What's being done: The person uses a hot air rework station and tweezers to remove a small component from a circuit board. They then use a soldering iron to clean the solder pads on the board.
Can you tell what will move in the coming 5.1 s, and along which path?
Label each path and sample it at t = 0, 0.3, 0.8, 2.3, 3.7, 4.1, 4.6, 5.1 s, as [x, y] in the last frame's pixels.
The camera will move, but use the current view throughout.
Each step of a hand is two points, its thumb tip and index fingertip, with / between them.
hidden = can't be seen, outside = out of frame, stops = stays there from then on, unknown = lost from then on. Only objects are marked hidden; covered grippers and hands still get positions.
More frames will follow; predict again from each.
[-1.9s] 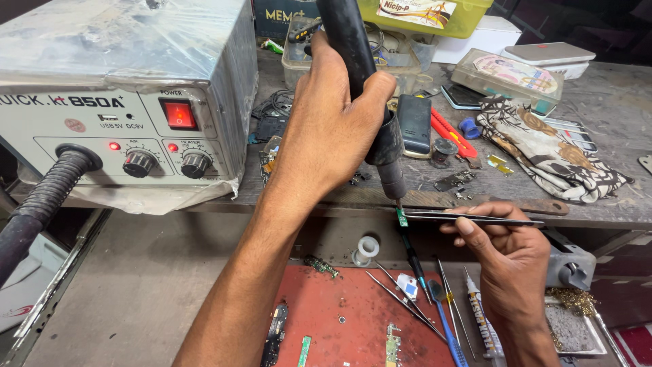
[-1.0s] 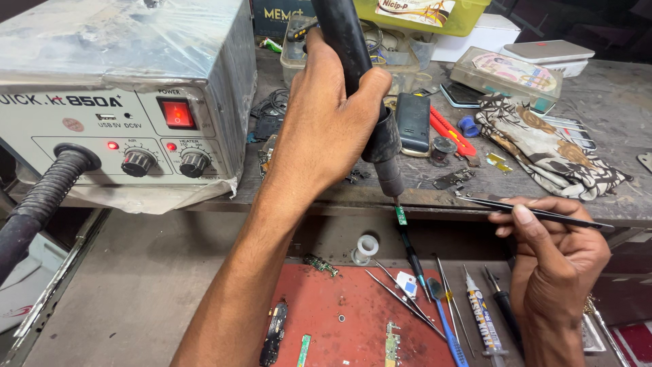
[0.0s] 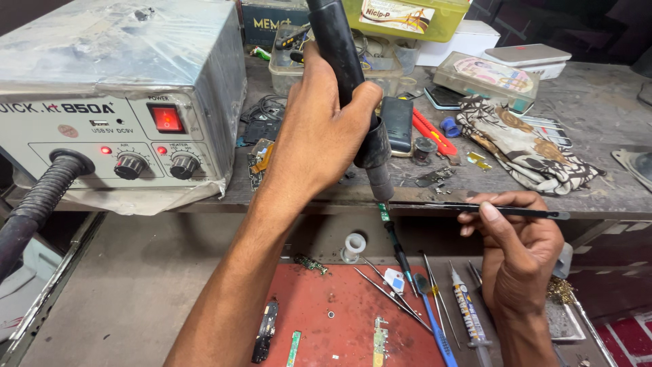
black hot air gun with hose: [352, 94] [355, 97] [334, 96] [134, 274] outside outside outside outside
black-handled metal tweezers: [499, 210] [493, 209] [495, 210] [482, 252] [238, 175] [209, 145] [197, 129] [194, 132]
left hand: [369, 85]/[344, 63] [371, 87]/[348, 63] [357, 90]/[324, 66] [97, 292]/[109, 258] outside outside outside outside
right hand: [487, 210]/[495, 202] [488, 210]/[497, 202] [491, 211]/[498, 203] [484, 253]/[475, 244] [221, 170]/[187, 172] [166, 140]/[165, 158] [134, 128]/[153, 72] [131, 133]/[154, 66]

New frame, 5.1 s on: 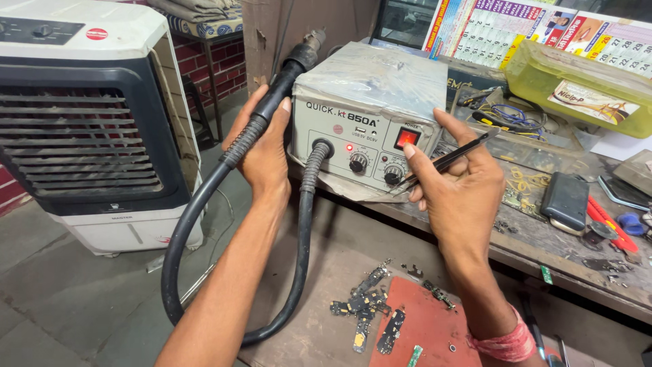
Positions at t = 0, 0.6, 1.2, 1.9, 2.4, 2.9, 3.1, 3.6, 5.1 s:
black hot air gun with hose: [286, 77] [286, 80] [281, 89] [281, 105] stops
black-handled metal tweezers: [446, 161] [447, 157] [448, 156] [447, 156] [447, 156] [456, 174] [527, 222] outside outside
left hand: [287, 105]/[264, 87] [281, 99]/[267, 93] [275, 124]/[265, 114] [301, 157]/[282, 143] [362, 188]/[308, 144] [429, 219]/[411, 172] [468, 242]/[469, 209] [523, 290]/[531, 257] [465, 272]/[496, 260]
right hand: [408, 150]/[437, 114] [408, 152]/[431, 120] [406, 153]/[429, 127] [405, 152]/[433, 129] [404, 151]/[434, 128] [417, 175]/[444, 132] [485, 204]/[493, 182] [650, 306]/[650, 296] [631, 316]/outside

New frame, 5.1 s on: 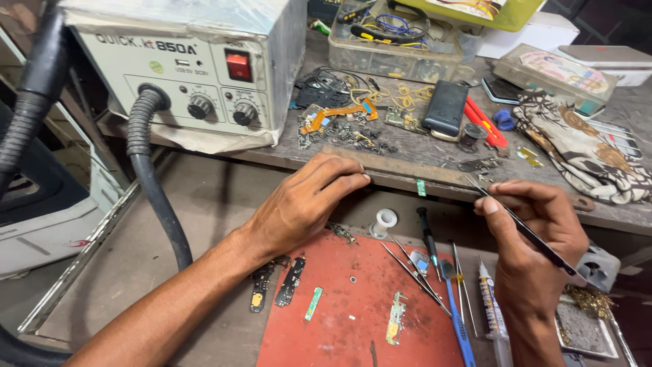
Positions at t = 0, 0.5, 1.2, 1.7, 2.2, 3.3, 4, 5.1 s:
black-handled metal tweezers: [525, 230] [520, 230] [559, 223] [554, 226] [561, 222] [558, 222] [552, 203] [555, 228]
left hand: [340, 198]/[363, 179] [351, 205]/[355, 195] [393, 208]/[395, 193] [412, 197]/[413, 180] [414, 193]/[419, 170] [411, 193]/[416, 183] [408, 191]/[417, 181] [407, 192]/[415, 176]
right hand: [488, 203]/[508, 189] [482, 207]/[502, 197] [522, 199]/[551, 190] [519, 198]/[543, 196] [523, 197]/[550, 191] [524, 198]/[552, 198] [524, 190]/[539, 177] [522, 197]/[537, 194]

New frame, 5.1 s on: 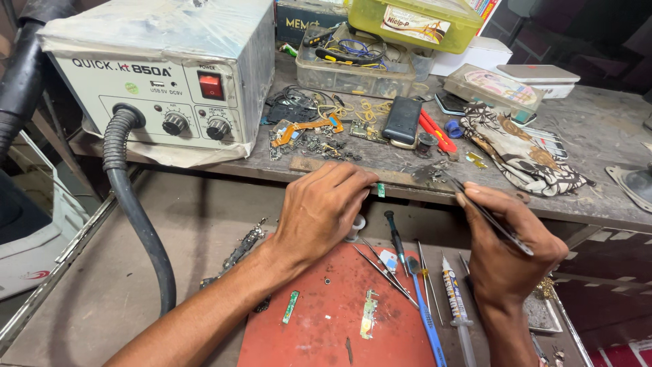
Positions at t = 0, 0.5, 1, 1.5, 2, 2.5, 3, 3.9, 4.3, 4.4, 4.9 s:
black-handled metal tweezers: [489, 217] [468, 250] [457, 268] [448, 269] [456, 269] [458, 269] [468, 258] [461, 249] [504, 231] [518, 220] [532, 197]
dark phone charging board: [429, 174] [395, 206] [380, 226] [371, 233] [378, 235] [379, 238] [378, 233] [383, 236] [425, 202] [440, 188] [457, 178]
left hand: [366, 194]/[371, 179] [381, 205]/[392, 206] [373, 218]/[381, 215] [367, 231]/[369, 219] [366, 231]/[377, 220] [369, 235]/[379, 223] [367, 234]/[375, 218] [371, 235]/[379, 222] [368, 226]/[376, 219] [370, 225]/[376, 214] [363, 206]/[360, 188]
right hand: [462, 193]/[473, 189] [438, 230]/[449, 221] [428, 251]/[435, 243] [417, 260]/[425, 248] [427, 263]/[434, 252] [429, 264]/[437, 252] [439, 257]/[451, 242] [440, 247]/[444, 239] [478, 220]/[486, 217] [491, 206]/[498, 207] [506, 178]/[515, 178]

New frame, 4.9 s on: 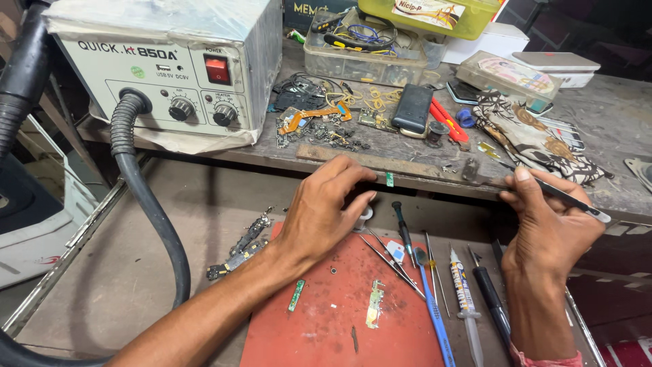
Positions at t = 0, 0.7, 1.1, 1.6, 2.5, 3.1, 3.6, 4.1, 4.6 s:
black-handled metal tweezers: [550, 190] [487, 202] [473, 196] [466, 193] [456, 241] [450, 252] [447, 255] [444, 259] [435, 266]
small narrow green circuit board: [389, 179] [389, 179] [390, 181] [389, 182] [402, 227] [410, 251] [409, 252] [406, 257] [412, 253]
left hand: [373, 196]/[370, 177] [374, 188]/[384, 177] [368, 192]/[382, 176] [367, 201]/[382, 181] [385, 248]/[395, 231] [391, 270]/[402, 255] [394, 244]/[399, 207] [399, 245]/[405, 225] [394, 246]/[403, 233]
right hand: [522, 169]/[532, 170] [455, 199]/[466, 187] [446, 195]/[456, 184] [441, 190]/[453, 182] [423, 245]/[416, 234] [421, 255]/[412, 252] [420, 259]/[414, 259] [421, 262]/[411, 256] [430, 261]/[409, 260]

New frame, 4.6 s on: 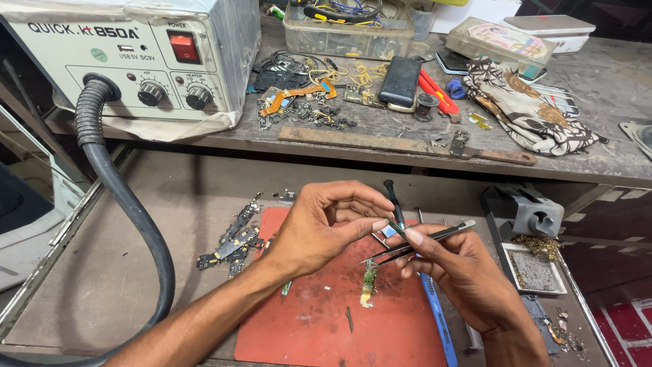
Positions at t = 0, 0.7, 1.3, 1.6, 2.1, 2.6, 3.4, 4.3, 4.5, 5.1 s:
black-handled metal tweezers: [422, 242] [432, 239] [432, 243] [432, 242] [440, 242] [442, 243] [434, 254] [424, 253] stops
left hand: [378, 223]/[386, 210] [379, 233]/[387, 208] [376, 231]/[383, 207] [375, 229]/[381, 202] [375, 228]/[380, 199] [379, 228]/[376, 222] [381, 239]/[390, 222] [378, 231]/[394, 222] [378, 233]/[395, 224] [376, 244]/[388, 229]
right hand: [416, 237]/[396, 237] [407, 241]/[400, 228] [402, 243]/[398, 224] [403, 243]/[399, 224] [410, 239]/[406, 223] [414, 241]/[410, 221] [401, 252]/[398, 228] [397, 265]/[405, 211] [394, 267]/[402, 214] [398, 259]/[413, 212]

